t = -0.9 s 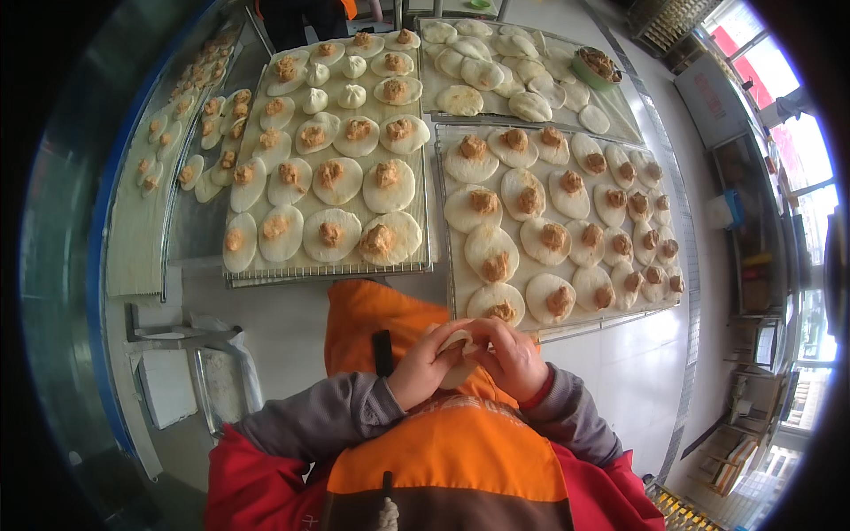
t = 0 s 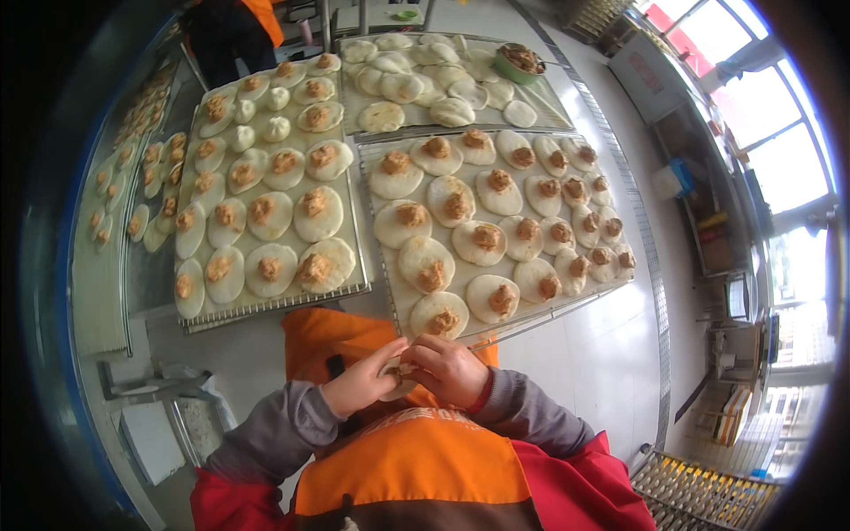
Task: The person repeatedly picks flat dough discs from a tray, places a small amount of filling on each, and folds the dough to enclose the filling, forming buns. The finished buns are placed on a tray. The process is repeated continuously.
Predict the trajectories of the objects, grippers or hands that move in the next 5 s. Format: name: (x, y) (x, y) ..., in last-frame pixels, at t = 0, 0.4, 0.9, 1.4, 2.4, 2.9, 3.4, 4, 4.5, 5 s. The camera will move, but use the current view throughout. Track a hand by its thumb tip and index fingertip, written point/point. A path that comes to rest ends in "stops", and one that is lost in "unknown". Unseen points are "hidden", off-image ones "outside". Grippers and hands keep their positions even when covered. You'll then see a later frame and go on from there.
filled dough disc / bun: (397, 376) (395, 374) (403, 369) (381, 365) (353, 368) (341, 374) (261, 356) (170, 358) (117, 336) (110, 337)
left hand: (398, 374)/(411, 348) (396, 375)/(405, 347) (409, 372)/(416, 353) (380, 349)/(397, 338) (343, 335)/(370, 337) (322, 328)/(366, 365) (256, 341)/(286, 327) (170, 352)/(181, 327) (172, 382)/(179, 371) (145, 323)/(151, 312)
right hand: (412, 376)/(406, 363) (410, 379)/(402, 363) (411, 368)/(403, 359) (405, 357)/(390, 349) (385, 359)/(376, 354) (372, 369)/(355, 362) (279, 356)/(264, 346) (190, 364)/(160, 354) (135, 340)/(115, 324) (232, 274)/(209, 255)

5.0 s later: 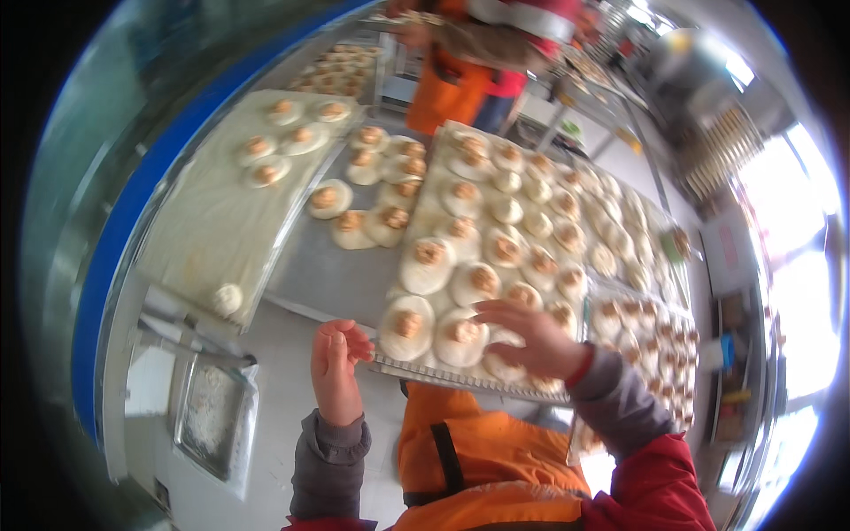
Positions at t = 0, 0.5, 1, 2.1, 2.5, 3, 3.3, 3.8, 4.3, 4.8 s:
filled dough disc / bun: (610, 430) (610, 430) (591, 427) (577, 441) (561, 446) (555, 451) (554, 453) (558, 468) (567, 460) (565, 460)
left hand: (335, 336)/(349, 327) (600, 420)/(605, 405) (579, 435)/(577, 407) (570, 426)/(573, 428) (539, 434)/(542, 430) (555, 452)/(560, 440) (550, 452)/(549, 444) (549, 469)/(551, 457) (560, 464)/(563, 447) (560, 458)/(565, 448)
right hand: (494, 347)/(478, 317) (633, 442)/(632, 430) (600, 423)/(600, 416) (579, 436)/(576, 433) (588, 445)/(580, 435) (567, 441)/(550, 436) (567, 454)/(569, 444) (565, 467)/(567, 457) (577, 459)/(579, 449) (569, 464)/(575, 452)

